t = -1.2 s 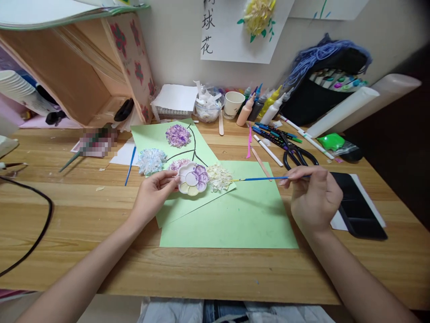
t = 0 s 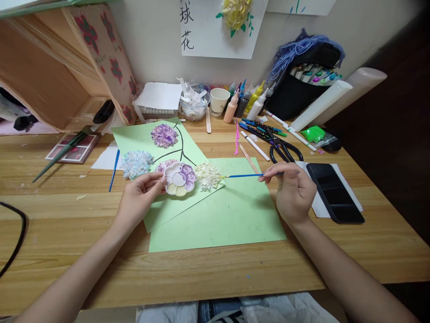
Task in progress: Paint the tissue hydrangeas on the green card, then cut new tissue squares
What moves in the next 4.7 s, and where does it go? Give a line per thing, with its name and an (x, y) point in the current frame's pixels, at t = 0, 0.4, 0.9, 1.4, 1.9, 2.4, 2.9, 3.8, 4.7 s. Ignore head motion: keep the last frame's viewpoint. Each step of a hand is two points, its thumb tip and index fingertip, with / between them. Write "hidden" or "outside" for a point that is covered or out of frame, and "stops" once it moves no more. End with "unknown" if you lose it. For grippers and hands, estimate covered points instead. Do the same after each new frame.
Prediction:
thin blue paintbrush: (249, 176) (248, 176) (249, 175) (251, 175) (235, 181) (214, 198) (213, 198) (216, 197) (243, 179)
right hand: (291, 168)/(267, 176) (290, 167)/(266, 175) (289, 166)/(266, 174) (292, 166)/(268, 174) (280, 180)/(256, 185) (247, 198)/(227, 201) (245, 195)/(225, 200) (247, 191)/(229, 198) (280, 170)/(260, 177)

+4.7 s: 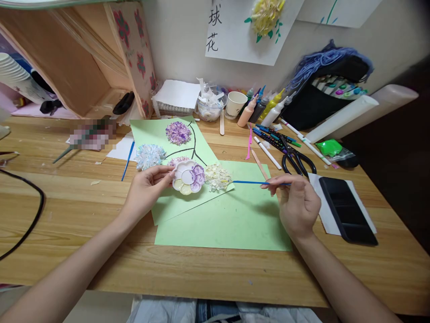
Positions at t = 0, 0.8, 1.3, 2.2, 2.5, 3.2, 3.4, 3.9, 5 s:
thin blue paintbrush: (257, 183) (256, 179) (256, 182) (259, 182) (257, 181) (223, 195) (222, 195) (224, 199) (224, 200)
right hand: (297, 179)/(275, 183) (294, 175)/(272, 180) (297, 176)/(273, 181) (301, 179)/(275, 182) (297, 181)/(273, 183) (258, 203)/(237, 200) (256, 204)/(235, 201) (257, 208)/(236, 207) (260, 210)/(239, 209)

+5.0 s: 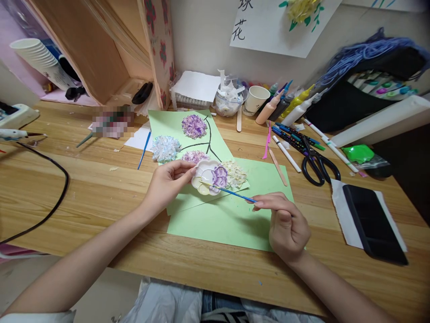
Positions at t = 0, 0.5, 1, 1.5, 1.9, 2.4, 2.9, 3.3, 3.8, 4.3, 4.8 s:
white flower-shaped paint palette: (209, 178) (210, 178) (199, 168) (193, 162) (193, 162) (194, 163) (194, 162) (194, 163) (194, 163) (195, 164) (200, 169)
thin blue paintbrush: (242, 196) (241, 195) (262, 180) (266, 193) (261, 194) (260, 195) (263, 201) (267, 207) (275, 207) (262, 207) (251, 203)
left hand: (200, 171)/(198, 168) (200, 170)/(198, 168) (188, 160)/(186, 158) (182, 155)/(179, 152) (182, 155)/(179, 153) (182, 156)/(180, 153) (183, 156)/(180, 153) (183, 156)/(181, 153) (183, 157)/(181, 154) (185, 157)/(182, 154) (191, 163)/(188, 160)
right hand: (281, 211)/(258, 208) (277, 199)/(256, 201) (315, 185)/(287, 186) (298, 200)/(273, 196) (288, 203)/(267, 198) (282, 207)/(264, 199) unknown

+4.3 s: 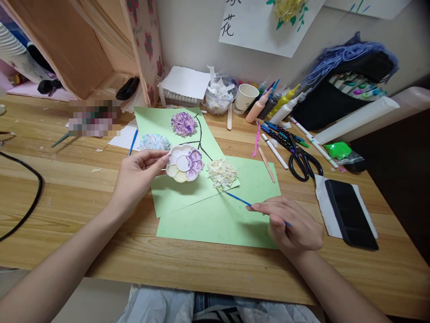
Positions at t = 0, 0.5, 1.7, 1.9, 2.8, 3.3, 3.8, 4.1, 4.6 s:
white flower-shaped paint palette: (184, 163) (190, 169) (196, 179) (193, 175) (187, 168) stops
thin blue paintbrush: (251, 205) (240, 202) (229, 196) (249, 185) (263, 192) (272, 196) (272, 197) (274, 196) (254, 196)
left hand: (173, 157)/(170, 154) (179, 163)/(177, 159) (186, 171)/(187, 167) (183, 169)/(183, 164) (177, 161)/(175, 157) stops
right hand: (267, 218)/(254, 208) (277, 223)/(254, 209) (263, 197)/(244, 197) (297, 183)/(272, 185) unknown

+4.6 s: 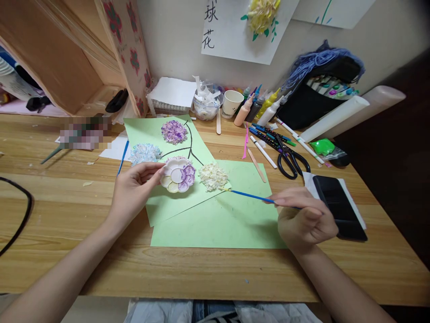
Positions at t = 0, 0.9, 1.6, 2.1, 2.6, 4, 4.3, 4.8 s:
white flower-shaped paint palette: (177, 175) (183, 181) (186, 178) (186, 178) (186, 179) (173, 167) stops
thin blue paintbrush: (241, 199) (211, 202) (210, 198) (214, 195) (212, 199) (245, 193) (249, 191) (262, 191)
left hand: (168, 171)/(166, 166) (174, 175)/(172, 172) (175, 176)/(172, 172) (176, 175)/(172, 172) (176, 176)/(173, 172) (160, 166)/(156, 161) stops

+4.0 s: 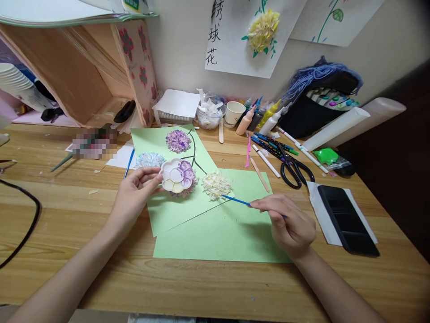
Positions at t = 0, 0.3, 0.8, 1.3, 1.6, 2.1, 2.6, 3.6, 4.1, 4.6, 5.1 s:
white flower-shaped paint palette: (177, 176) (178, 176) (177, 176) (178, 176) (183, 179) (190, 188) (190, 188) (191, 192) (181, 184) stops
thin blue paintbrush: (249, 205) (254, 202) (267, 202) (262, 198) (269, 196) (224, 211) (220, 208) (224, 205) (265, 194) stops
left hand: (166, 176)/(162, 170) (166, 176)/(162, 170) (166, 176)/(162, 170) (167, 177)/(163, 171) (173, 179)/(168, 175) (181, 186)/(177, 182) (180, 186)/(178, 182) (180, 186)/(177, 182) (170, 179)/(167, 173) stops
right hand: (272, 213)/(256, 208) (279, 212)/(261, 207) (301, 204)/(276, 204) (294, 196)/(272, 199) (312, 200)/(284, 199) (255, 229)/(236, 219) (252, 215)/(236, 213) (254, 199)/(239, 203) (310, 185)/(284, 192) (298, 203)/(274, 201) (305, 197)/(280, 198)

